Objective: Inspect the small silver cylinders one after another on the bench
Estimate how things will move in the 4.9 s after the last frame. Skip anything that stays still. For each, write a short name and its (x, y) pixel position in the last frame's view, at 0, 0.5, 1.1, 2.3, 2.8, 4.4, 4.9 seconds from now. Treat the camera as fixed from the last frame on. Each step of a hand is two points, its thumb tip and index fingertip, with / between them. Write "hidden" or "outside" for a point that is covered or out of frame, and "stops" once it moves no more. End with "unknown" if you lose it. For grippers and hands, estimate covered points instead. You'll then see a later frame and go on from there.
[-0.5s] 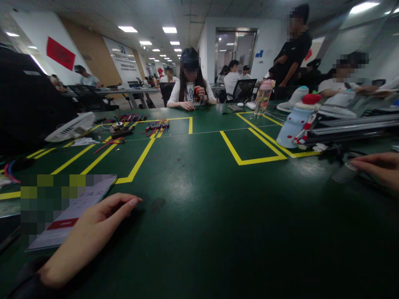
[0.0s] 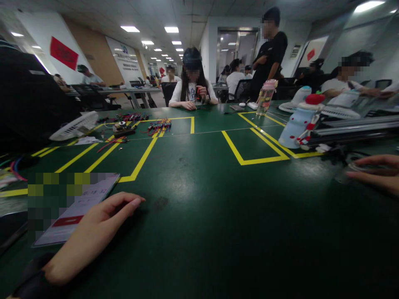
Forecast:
small silver cylindrical motor: hidden hidden (215, 197) (341, 173) (348, 176) stops
tiny dark metal gear: hidden hidden (216, 191) (213, 204) (213, 204) hidden hidden
left hand: (144, 201)/(144, 200) (144, 202)/(146, 202) (170, 208)/(175, 198) (139, 196)/(143, 196) (142, 199)/(144, 199) (144, 200)/(147, 201) (145, 201)/(147, 201)

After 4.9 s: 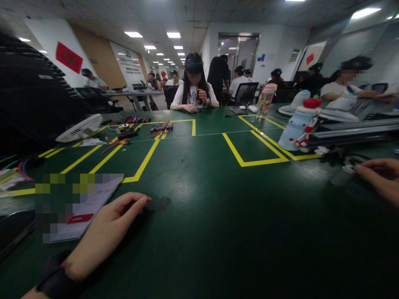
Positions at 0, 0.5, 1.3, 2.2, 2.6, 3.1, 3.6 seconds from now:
small silver cylindrical motor: (342, 176) (342, 176) (340, 175) (219, 198) (221, 199) (223, 198) (237, 190)
tiny dark metal gear: hidden hidden hidden (218, 191) (216, 187) (213, 204) hidden
left hand: (149, 200)/(150, 201) (148, 201)/(150, 199) (149, 201)/(150, 201) (205, 198)/(211, 192) (213, 185)/(216, 189) (212, 202)/(215, 204) (216, 207)/(217, 208)

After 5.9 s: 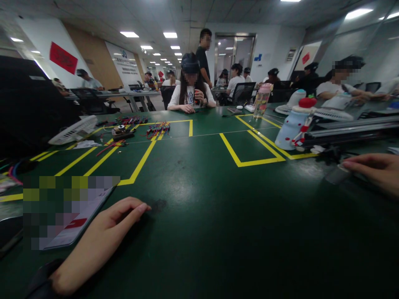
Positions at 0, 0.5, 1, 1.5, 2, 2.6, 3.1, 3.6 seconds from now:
small silver cylindrical motor: (337, 174) (337, 174) (337, 174) (336, 169) (214, 198) (216, 198) (219, 198) (342, 172)
tiny dark metal gear: hidden hidden hidden hidden hidden (213, 184) (214, 207) (210, 205)
left hand: (148, 208)/(148, 210) (147, 208)/(148, 212) (148, 208)/(150, 213) (149, 206)/(151, 210) (148, 206)/(151, 209) (211, 185)/(212, 188) (213, 206)/(212, 203) (136, 196)/(139, 195)

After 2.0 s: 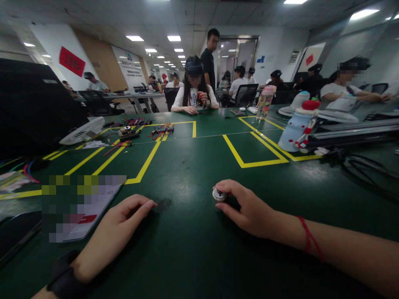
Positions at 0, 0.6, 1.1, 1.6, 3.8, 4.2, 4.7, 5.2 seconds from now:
small silver cylindrical motor: (219, 197) (221, 197) (224, 198) (346, 174) (344, 175) (346, 173) (222, 194) (220, 196)
tiny dark metal gear: hidden (217, 184) (218, 207) (214, 205) hidden hidden hidden (220, 189)
left hand: (155, 205)/(158, 208) (216, 185)/(217, 188) (217, 206)/(216, 203) (144, 194)/(146, 194) (147, 198)/(148, 199) (148, 198)/(149, 199) (146, 197)/(147, 198) (208, 191)/(212, 185)
right hand: (220, 209)/(216, 192) (221, 211)/(219, 185) (224, 207)/(220, 189) (335, 175)/(341, 164) (350, 169)/(356, 165) (339, 174)/(355, 168) (227, 205)/(221, 190) (223, 209)/(220, 178)

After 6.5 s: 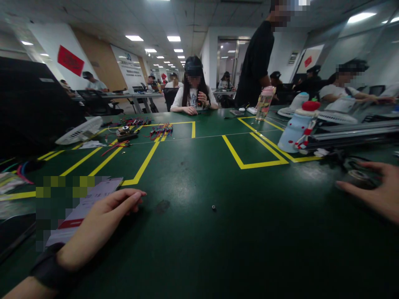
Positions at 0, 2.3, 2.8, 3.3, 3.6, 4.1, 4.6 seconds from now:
small silver cylindrical motor: (352, 180) (349, 183) (340, 174) (221, 198) (219, 199) (220, 200) (224, 199)
tiny dark metal gear: (213, 208) hidden hidden hidden (216, 192) (217, 185) (216, 208)
left hand: (143, 195)/(144, 195) (151, 202)/(154, 202) (152, 202)/(154, 203) (149, 202)/(152, 201) (203, 200)/(207, 192) (213, 185)/(215, 187) (216, 209)/(218, 206)

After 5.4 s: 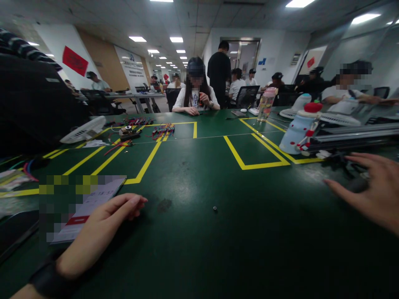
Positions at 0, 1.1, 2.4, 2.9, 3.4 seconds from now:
small silver cylindrical motor: (358, 184) (358, 184) hidden (221, 200) (220, 201)
tiny dark metal gear: (215, 209) hidden hidden hidden (220, 192)
left hand: (138, 200)/(144, 200) (140, 199)/(146, 205) (142, 202)/(145, 205) (144, 204)/(148, 208) (216, 195)/(220, 193)

